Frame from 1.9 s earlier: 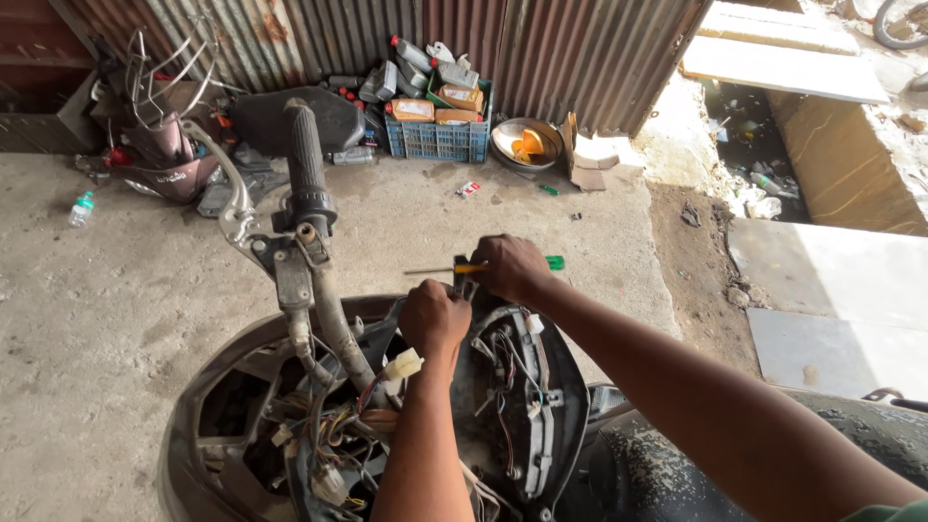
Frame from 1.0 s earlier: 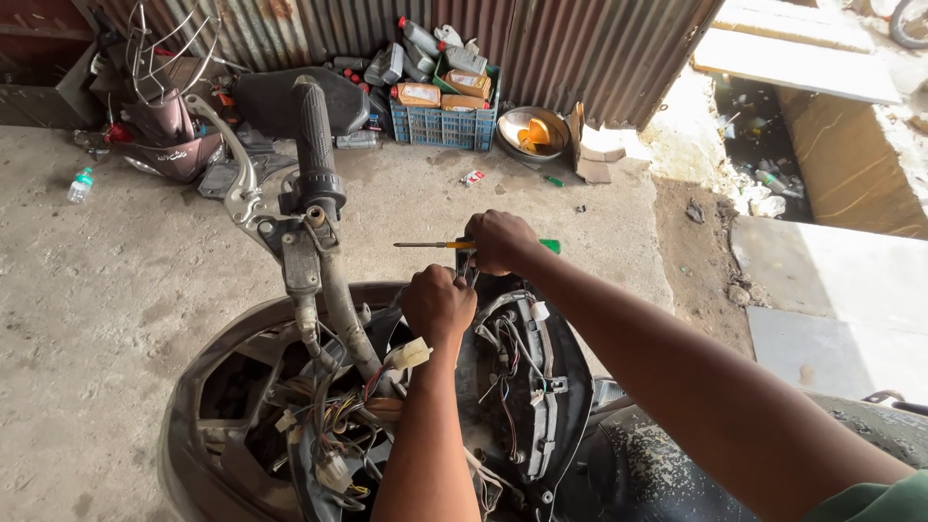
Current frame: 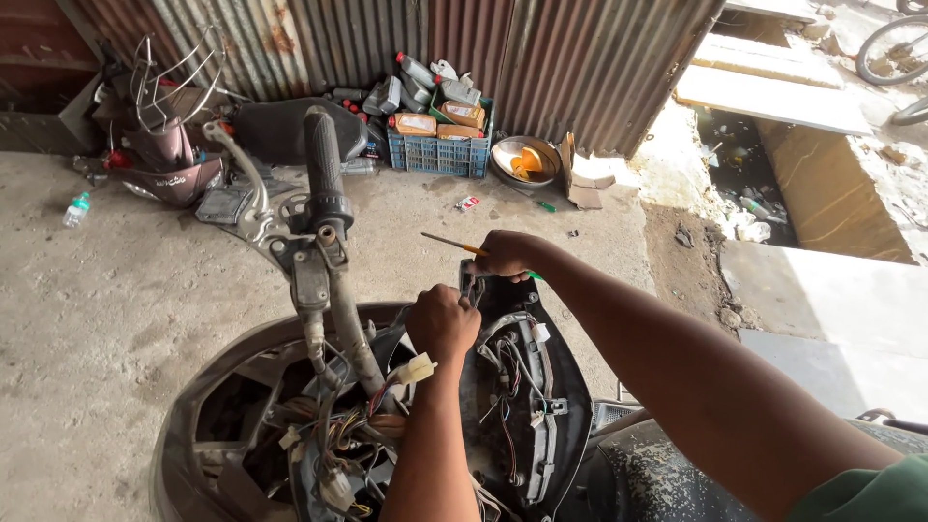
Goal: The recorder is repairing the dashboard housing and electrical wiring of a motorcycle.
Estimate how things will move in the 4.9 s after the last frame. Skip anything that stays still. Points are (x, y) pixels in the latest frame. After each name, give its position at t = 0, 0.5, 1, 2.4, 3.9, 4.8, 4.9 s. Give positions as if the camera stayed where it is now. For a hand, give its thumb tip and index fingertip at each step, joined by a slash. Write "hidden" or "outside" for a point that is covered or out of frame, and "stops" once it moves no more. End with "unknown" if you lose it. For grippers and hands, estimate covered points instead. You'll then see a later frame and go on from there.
screwdriver with green handle and yellow collar: (480, 252) (474, 255) (529, 244) outside outside outside outside
scooter handlebar with grips and brake levers: (389, 416) (389, 416) (389, 416) (422, 427) (455, 472) (465, 456) (461, 452)
black dashboard housing: (519, 399) (524, 397) (523, 397) outside stops
left hand: (460, 297)/(454, 304) (460, 302)/(456, 309) (464, 298)/(458, 311) (363, 258)/(355, 190) (440, 338)/(430, 330) (453, 306)/(439, 317) (450, 308)/(442, 306)
right hand: (463, 267)/(482, 273) (460, 270)/(486, 275) (519, 245)/(522, 261) (574, 508)/outside outside outside outside

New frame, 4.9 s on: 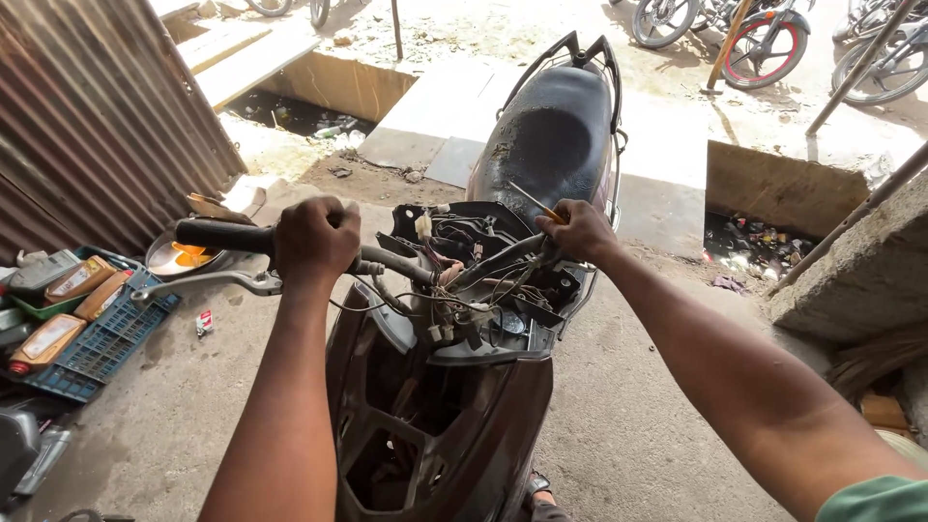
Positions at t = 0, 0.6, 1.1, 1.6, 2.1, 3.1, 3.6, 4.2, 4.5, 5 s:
screwdriver with green handle and yellow collar: (557, 218) (558, 220) (562, 219) (566, 217) (571, 220) (569, 280) (578, 267) (570, 254) (568, 255) (565, 248)
scooter handlebar with grips and brake levers: (444, 284) (447, 285) (449, 279) (450, 278) (451, 279) (459, 275) (459, 277) (459, 268) (452, 269) (446, 263)
left hand: (355, 207)/(348, 219) (465, 317)/(373, 296) (403, 324)/(384, 288) (435, 331)/(407, 327) (425, 331)/(402, 320) (390, 300)/(392, 300) (418, 321)/(385, 312) (437, 325)/(395, 309) (435, 328)/(391, 292) (431, 324)/(420, 315)
right hand: (540, 223)/(550, 230) (538, 225)/(548, 236) (542, 223)/(550, 233) (546, 221)/(556, 232) (554, 222)/(565, 236) (551, 261)/(572, 290) (566, 267)/(579, 278) (558, 257)/(571, 273) stops

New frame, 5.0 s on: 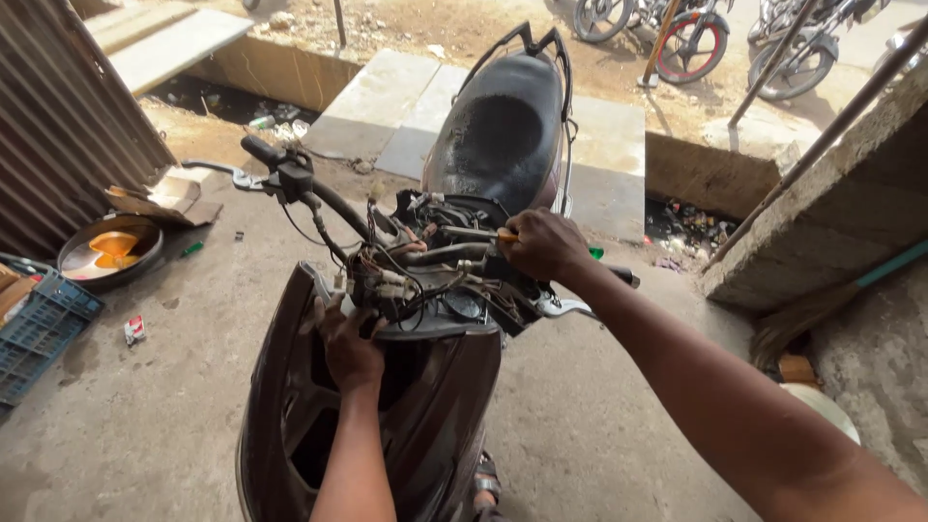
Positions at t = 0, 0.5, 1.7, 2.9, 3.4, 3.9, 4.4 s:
screwdriver with green handle and yellow collar: (515, 238) (531, 248) (539, 241) (531, 251) (518, 243) (528, 233) (534, 240)
metal pliers: (328, 297) (344, 306) hidden hidden hidden (367, 302) hidden
scooter handlebar with grips and brake levers: (397, 258) (405, 266) (412, 267) (413, 276) (416, 271) (427, 256) (407, 258)
left hand: (384, 321)/(373, 313) (397, 330)/(391, 321) (397, 376)/(390, 372) unknown
right hand: (502, 245)/(516, 260) (517, 248)/(530, 263) (522, 246)/(529, 256) (518, 254)/(524, 269) (509, 240)/(525, 263) (519, 225)/(533, 249) (517, 241)/(526, 255)

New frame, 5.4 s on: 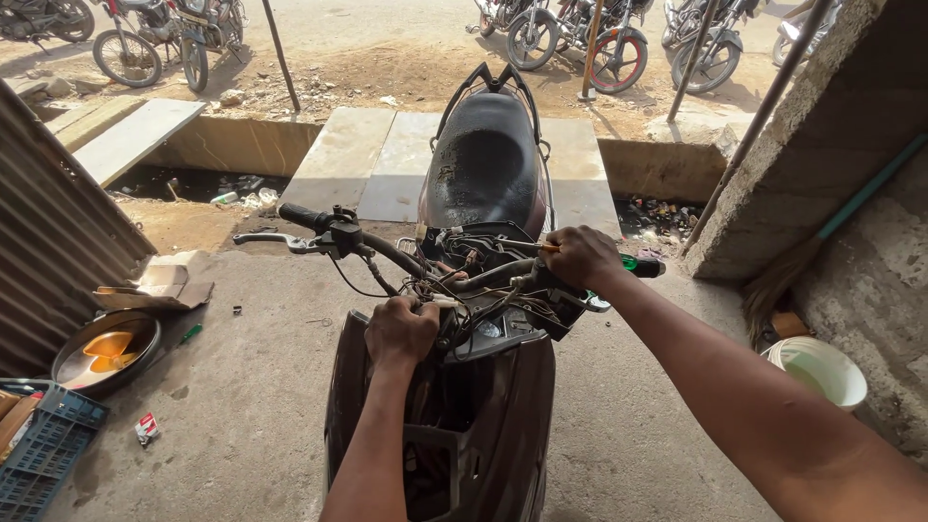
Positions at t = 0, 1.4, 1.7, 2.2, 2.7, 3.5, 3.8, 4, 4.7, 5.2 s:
screwdriver with green handle and yellow collar: (557, 249) (557, 253) (557, 254) (556, 254) (559, 248) (554, 264) (542, 273) (595, 194) (589, 255) (517, 207)
scooter handlebar with grips and brake levers: (447, 287) (445, 288) (445, 291) (445, 292) (445, 292) (444, 290) (446, 290) (469, 283) stops
black dashboard housing: (490, 254) (490, 254) (490, 254) (490, 254) (490, 254) (490, 254) (490, 254) (490, 254) (480, 260) (448, 234)
left hand: (425, 312)/(419, 310) (423, 308)/(423, 317) (422, 310)/(424, 317) (422, 316)/(422, 336) (421, 322)/(419, 339) (417, 323)/(413, 319) (411, 322)/(402, 319) (412, 327)/(400, 319) (404, 339)/(383, 334) (408, 345)/(390, 341)
right hand: (543, 252)/(549, 260) (545, 255)/(551, 265) (543, 257)/(551, 266) (542, 257)/(549, 263) (541, 250)/(548, 259) (544, 263)/(562, 278) (555, 270)/(574, 280) (573, 200)/(583, 233) (570, 273)/(567, 279) (508, 216)/(498, 216)

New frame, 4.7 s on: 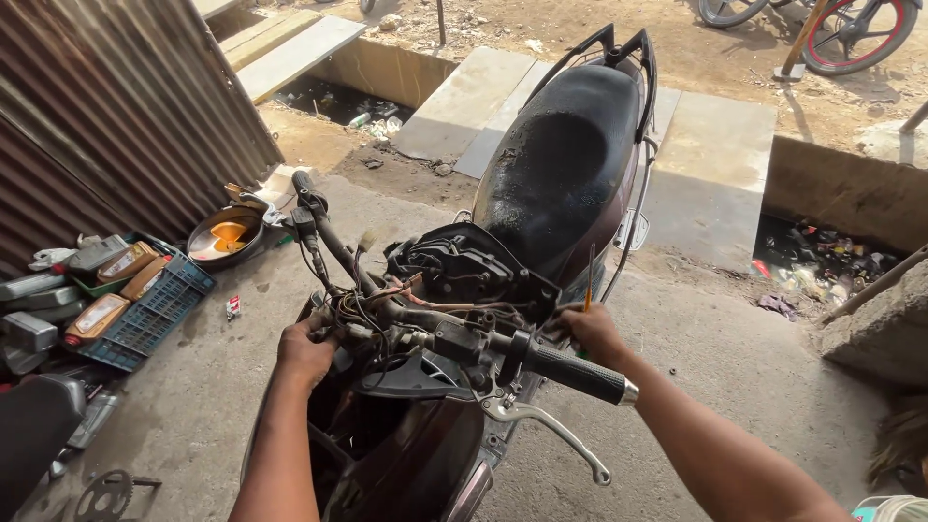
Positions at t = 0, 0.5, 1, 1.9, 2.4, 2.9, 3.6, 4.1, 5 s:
screwdriver with green handle and yellow collar: (587, 304) (521, 229) (510, 238) (549, 280) (562, 337) (560, 425) (584, 475) (561, 456) (549, 416)
metal pliers: hidden hidden hidden hidden hidden (326, 323) (325, 310) (305, 340) hidden
black dashboard housing: (471, 271) (436, 238) (423, 246) (453, 255) (452, 266) stops
left hand: (347, 332)/(335, 319) (345, 340)/(337, 328) (343, 343)/(340, 333) (345, 338)/(339, 321) (341, 342)/(338, 323) (342, 335)/(333, 321) (346, 331)/(338, 318) (321, 363)/(306, 349) (543, 456)/(529, 449)
right hand: (558, 318)/(552, 323) (505, 236)/(499, 231) (500, 233)/(499, 242) (535, 268)/(529, 279) (548, 331)/(542, 341) (556, 427)/(556, 430) (588, 482)/(597, 490) (587, 470)/(587, 471) (578, 426)/(566, 413)

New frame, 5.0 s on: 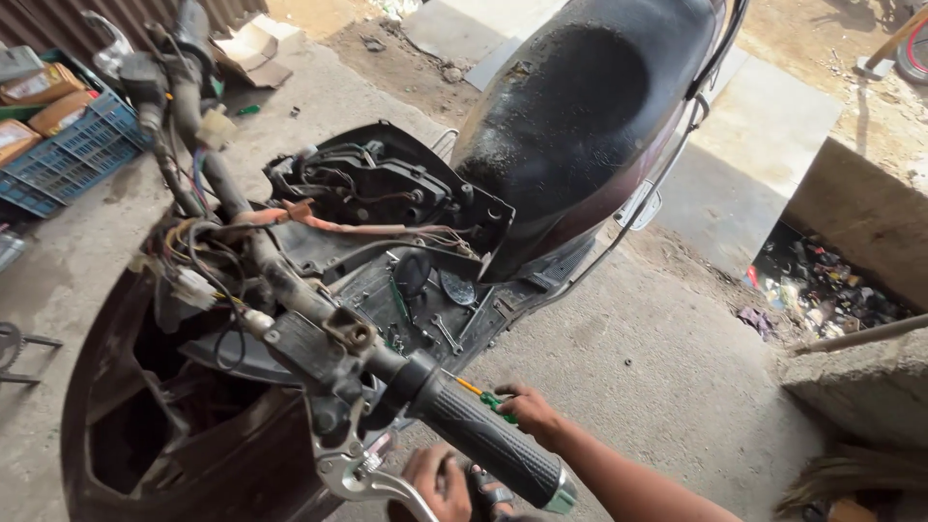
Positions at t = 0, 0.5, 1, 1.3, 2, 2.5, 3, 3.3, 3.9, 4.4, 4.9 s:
screwdriver with green handle and yellow collar: (476, 390) (445, 401) (410, 348) (391, 362) (391, 362) (391, 362) hidden hidden hidden hidden hidden
metal pliers: hidden hidden hidden hidden hidden hidden (190, 273) (199, 255) (209, 252) (224, 268) hidden
small steel spanner: (445, 334) (445, 334) (445, 334) (442, 349) (471, 313) (227, 247) (256, 201) (274, 175) hidden hidden hidden
left hand: (438, 445)/(428, 433) (463, 400)/(455, 406) (438, 353)/(433, 360) (457, 359)/(449, 370) unknown
right hand: (498, 412)/(493, 393) (486, 411)/(486, 408) (499, 362)/(498, 359) (508, 369)/(506, 367) (471, 330)/(468, 336) (226, 255)/(228, 251) (226, 236)/(259, 240) (293, 192)/(309, 195) (410, 330)/(416, 311) (311, 303)/(319, 313) (340, 292)/(332, 280)

